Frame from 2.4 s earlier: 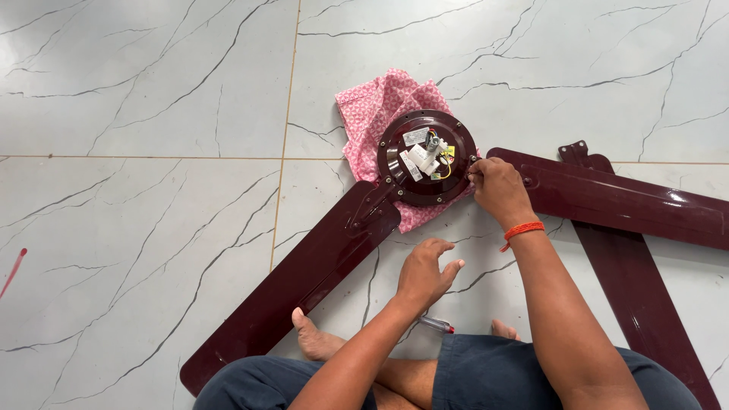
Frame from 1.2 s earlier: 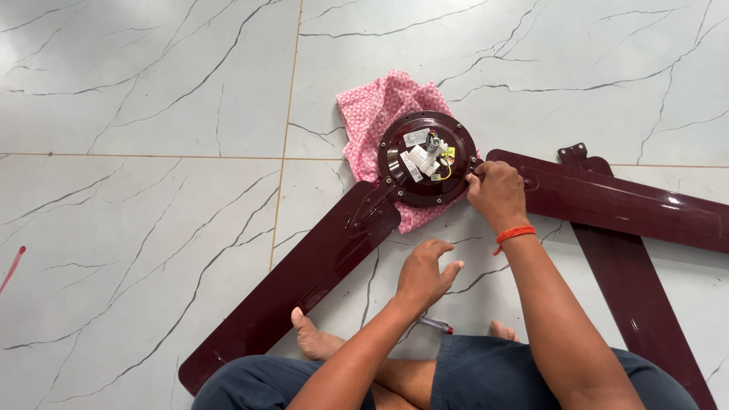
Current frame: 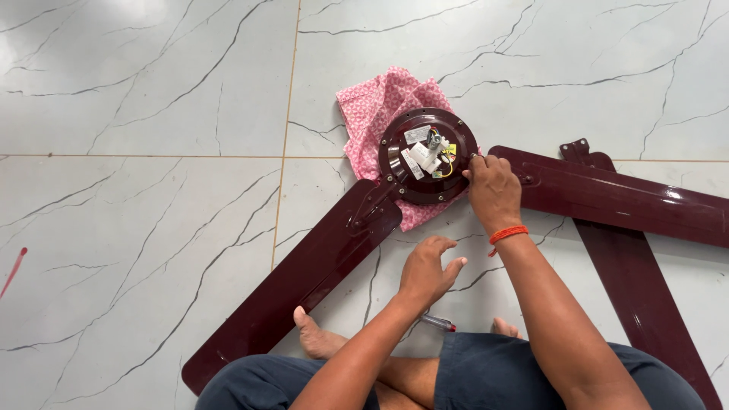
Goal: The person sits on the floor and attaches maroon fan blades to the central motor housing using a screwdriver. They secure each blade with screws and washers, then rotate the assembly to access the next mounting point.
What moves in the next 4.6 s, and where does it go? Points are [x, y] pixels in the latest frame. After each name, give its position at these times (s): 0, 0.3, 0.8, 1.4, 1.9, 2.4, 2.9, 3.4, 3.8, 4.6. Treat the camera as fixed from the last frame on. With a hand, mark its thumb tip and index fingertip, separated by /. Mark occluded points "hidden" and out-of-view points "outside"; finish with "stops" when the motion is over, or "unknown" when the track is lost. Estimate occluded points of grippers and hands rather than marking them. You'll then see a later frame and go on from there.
screwdriver with red-tipped handle: [437, 322] [437, 322] [437, 322] [437, 322] [437, 322] [437, 322] [437, 322] [437, 322] [462, 276] [511, 180]
left hand: [464, 260]/[454, 244] [465, 259]/[456, 242] [465, 261]/[456, 245] [464, 260]/[455, 244] [465, 260]/[456, 244] [465, 260]/[455, 244] [466, 262]/[455, 245] [433, 231]/[427, 221] [436, 234]/[425, 223] [445, 233]/[432, 222]
right hand: [465, 169]/[476, 168] [468, 173]/[474, 171] [467, 167]/[475, 178] [470, 174]/[473, 172] [467, 170]/[474, 177] [460, 183]/[481, 180] [468, 177]/[478, 181] [444, 249]/[461, 236] [422, 316]/[421, 312] [517, 191]/[520, 181]

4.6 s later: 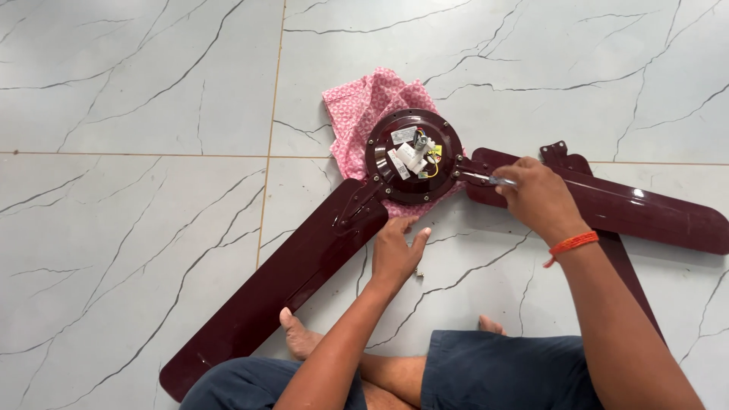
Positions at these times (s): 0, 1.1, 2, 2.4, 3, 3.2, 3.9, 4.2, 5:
screwdriver with red-tipped handle: [492, 180] [484, 175] [486, 167] [488, 166] [483, 161] [480, 162] hidden hidden hidden
left hand: [428, 231]/[416, 220] [433, 238]/[422, 225] [434, 239]/[421, 226] [435, 240]/[422, 227] [435, 239]/[424, 226] [436, 239]/[424, 226] [440, 240]/[428, 228] stops
right hand: [497, 190]/[500, 181] [489, 175]/[486, 172] [474, 167]/[495, 163] [484, 162]/[499, 156] [472, 162]/[491, 154] [464, 161]/[485, 158] [483, 174]/[497, 175] [489, 170]/[499, 177] [488, 180]/[494, 179]

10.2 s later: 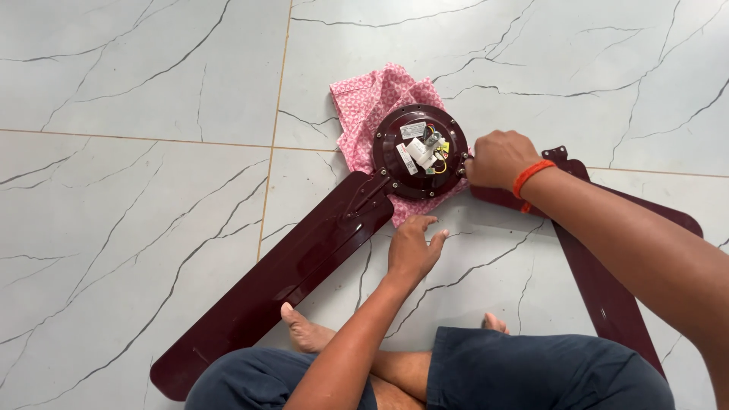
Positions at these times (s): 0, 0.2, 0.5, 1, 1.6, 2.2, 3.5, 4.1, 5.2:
right hand: [478, 169]/[488, 173] [477, 170]/[489, 177] [487, 170]/[494, 173] [484, 174]/[495, 179] [482, 168]/[488, 175] [483, 171]/[492, 176] [461, 172]/[464, 167] stops

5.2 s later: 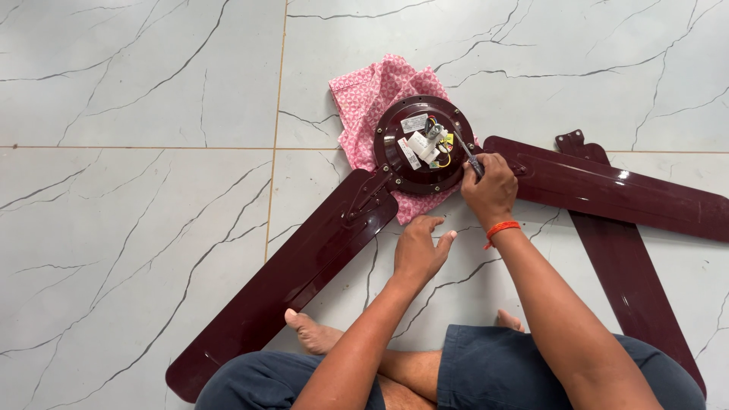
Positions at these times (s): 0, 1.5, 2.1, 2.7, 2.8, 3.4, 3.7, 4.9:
screwdriver with red-tipped handle: [472, 158] [529, 151] [527, 152] [472, 158] [461, 164] [464, 158] [465, 158] [471, 155]
left hand: [453, 235]/[441, 222] [405, 214]/[363, 180] [381, 228]/[327, 183] stops
right hand: [468, 162]/[475, 163] [499, 177]/[530, 166] [498, 177]/[528, 170] [465, 167]/[474, 157] [462, 169]/[463, 157] [459, 160]/[469, 163] [457, 162]/[470, 163] [462, 160]/[466, 156]

